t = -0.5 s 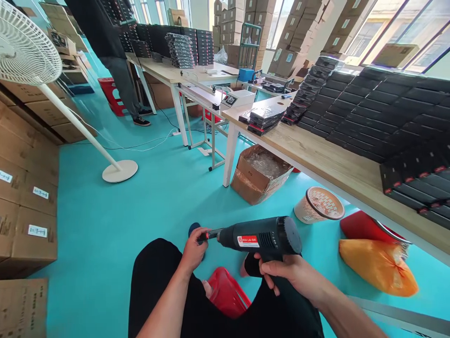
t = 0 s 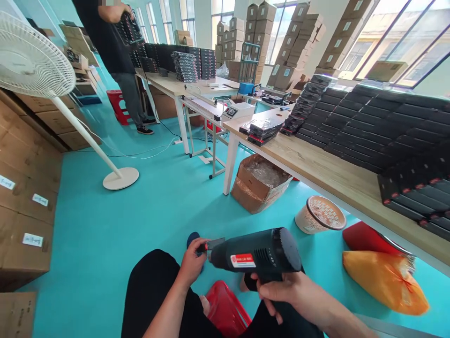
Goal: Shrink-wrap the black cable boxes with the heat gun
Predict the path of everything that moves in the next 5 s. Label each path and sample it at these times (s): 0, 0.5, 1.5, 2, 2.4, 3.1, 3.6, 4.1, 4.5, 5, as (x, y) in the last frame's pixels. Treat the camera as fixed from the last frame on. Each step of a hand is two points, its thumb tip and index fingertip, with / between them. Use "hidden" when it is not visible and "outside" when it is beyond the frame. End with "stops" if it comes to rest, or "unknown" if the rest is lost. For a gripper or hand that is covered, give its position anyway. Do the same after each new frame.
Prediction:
black heat gun with red label: (257, 255) (270, 248) (278, 261) (282, 240) (252, 245) (267, 243) (247, 252) (273, 243) (267, 244) (252, 233)
left hand: (207, 251)/(211, 241) (207, 249)/(209, 240) (199, 243)/(197, 238) (202, 248)/(204, 238) (202, 248)/(205, 238) (201, 247)/(203, 237) (203, 248)/(206, 238) (203, 247)/(205, 237) (204, 244)/(204, 236) (198, 240)/(202, 235)
right hand: (257, 280)/(256, 277) (259, 272)/(257, 274) (273, 287)/(270, 288) (282, 258)/(274, 259) (248, 276)/(245, 272) (259, 264)/(256, 267) (246, 279)/(244, 276) (254, 269)/(253, 268) (256, 269)/(254, 267) (251, 263)/(248, 261)

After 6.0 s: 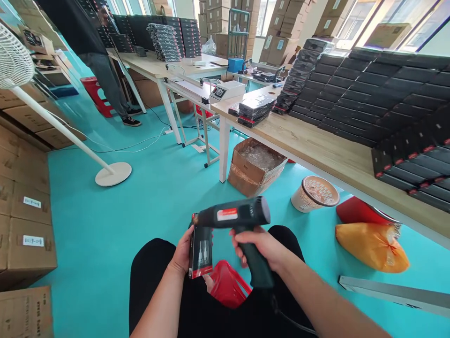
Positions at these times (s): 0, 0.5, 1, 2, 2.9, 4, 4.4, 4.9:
black heat gun with red label: (238, 215) (240, 255) (261, 238) (246, 226) (240, 218) (237, 259) (251, 224) (247, 219)
black cable box in film: (201, 248) (189, 237) (195, 239) (204, 236) hidden (198, 242) (207, 242) (207, 247)
left hand: (195, 225)/(208, 229) (179, 228)/(187, 226) (188, 228)/(193, 226) (205, 244)/(206, 230) unknown
right hand: (239, 239)/(236, 237) (242, 278)/(244, 288) (251, 263)/(250, 261) (246, 252)/(244, 249) (244, 249)/(241, 246) (250, 287)/(255, 286) (251, 252)/(248, 248) (242, 244)/(241, 241)

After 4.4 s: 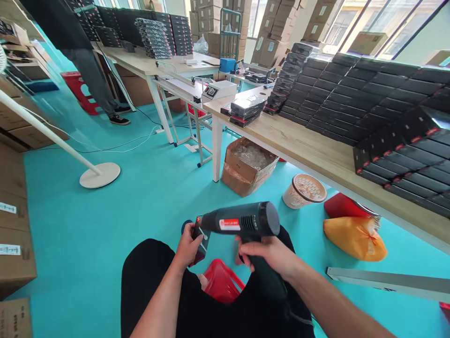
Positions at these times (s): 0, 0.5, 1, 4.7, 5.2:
black heat gun with red label: (243, 222) (240, 217) (250, 209) hidden hidden
black cable box in film: (200, 241) (201, 246) (200, 245) (301, 53) (301, 53)
black cable box in film: (248, 101) (248, 101) (248, 101) (214, 80) (207, 177)
left hand: (204, 235)/(199, 227) (203, 234)/(200, 227) (195, 233)/(195, 227) (220, 96)/(211, 86) unknown
right hand: (243, 248)/(240, 245) (235, 241)/(234, 239) (238, 232)/(237, 230) unknown

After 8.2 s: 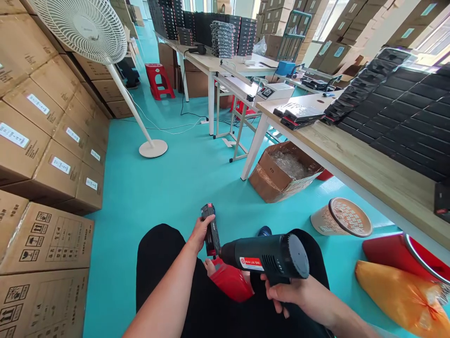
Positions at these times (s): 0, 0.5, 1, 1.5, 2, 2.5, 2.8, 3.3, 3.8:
black heat gun with red label: (267, 256) (243, 205) (248, 246) (277, 234) (255, 230) (284, 222) (264, 224) (261, 227) (256, 252)
black cable box in film: (211, 230) (210, 238) (212, 234) (214, 229) (211, 228) (217, 232) (217, 236) (211, 224) (203, 220)
left hand: (214, 215)/(211, 216) (209, 211)/(220, 220) unknown
right hand: (267, 292)/(264, 289) (250, 235)/(248, 231) (258, 275)/(257, 270) (272, 249)/(265, 248) (247, 258)/(248, 260) (278, 236)/(272, 233) (261, 250)/(256, 246) (256, 264)/(260, 272) (256, 281)/(259, 288)

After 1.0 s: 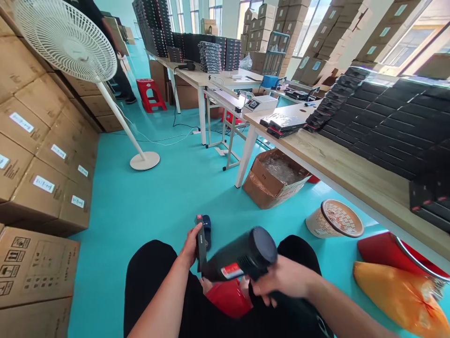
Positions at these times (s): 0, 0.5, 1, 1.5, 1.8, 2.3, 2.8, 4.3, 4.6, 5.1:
black heat gun with red label: (240, 257) (269, 242) (247, 240) (275, 229) (255, 233) (252, 236) (249, 263) (256, 232) (256, 210) (250, 209)
black cable box in film: (206, 246) (208, 241) (205, 240) (211, 243) (211, 249) (205, 236) (196, 232) (208, 246) stops
right hand: (252, 287)/(250, 282) (265, 258)/(259, 258) (240, 270)/(241, 272) (270, 244)/(264, 241) (254, 260)/(249, 256) (249, 276)/(253, 283) (249, 294)/(253, 301) (248, 264)/(245, 259) (245, 238)/(245, 234) (245, 238)/(245, 231)

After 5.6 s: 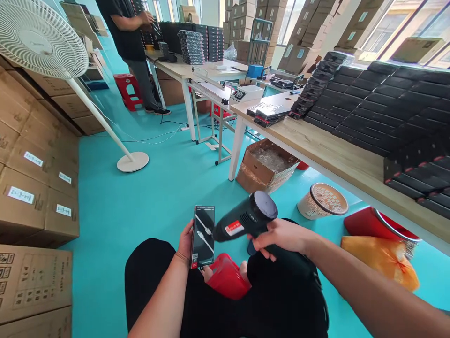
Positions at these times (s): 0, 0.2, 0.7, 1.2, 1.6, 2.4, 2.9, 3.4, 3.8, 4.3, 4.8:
black heat gun with red label: (246, 217) (244, 219) (243, 264) (235, 209) (247, 213) (244, 248) (241, 229) (249, 223) (258, 224) (266, 237) (254, 220)
black cable box in film: (203, 237) (203, 237) (203, 236) (204, 236) (202, 234) (188, 228) (188, 230) (193, 228) (193, 227) (194, 228) (204, 233)
left hand: (196, 220)/(209, 224) (194, 220)/(208, 222) (193, 219)/(208, 219) (195, 220)/(209, 222) (193, 218)/(208, 217) (179, 221)/(188, 217) (180, 224)/(189, 219) (179, 226)/(187, 221) (184, 224)/(189, 218) (188, 229)/(188, 222) (199, 230)/(201, 227)
right hand: (253, 243)/(250, 238) (253, 252)/(249, 247) (254, 284)/(257, 285) (236, 246)/(243, 250) (250, 246)/(247, 240) (247, 273)/(247, 277) (237, 259)/(237, 259) (239, 249)/(240, 248) (255, 245)/(250, 244) (269, 263)/(261, 261) (251, 245)/(248, 243)

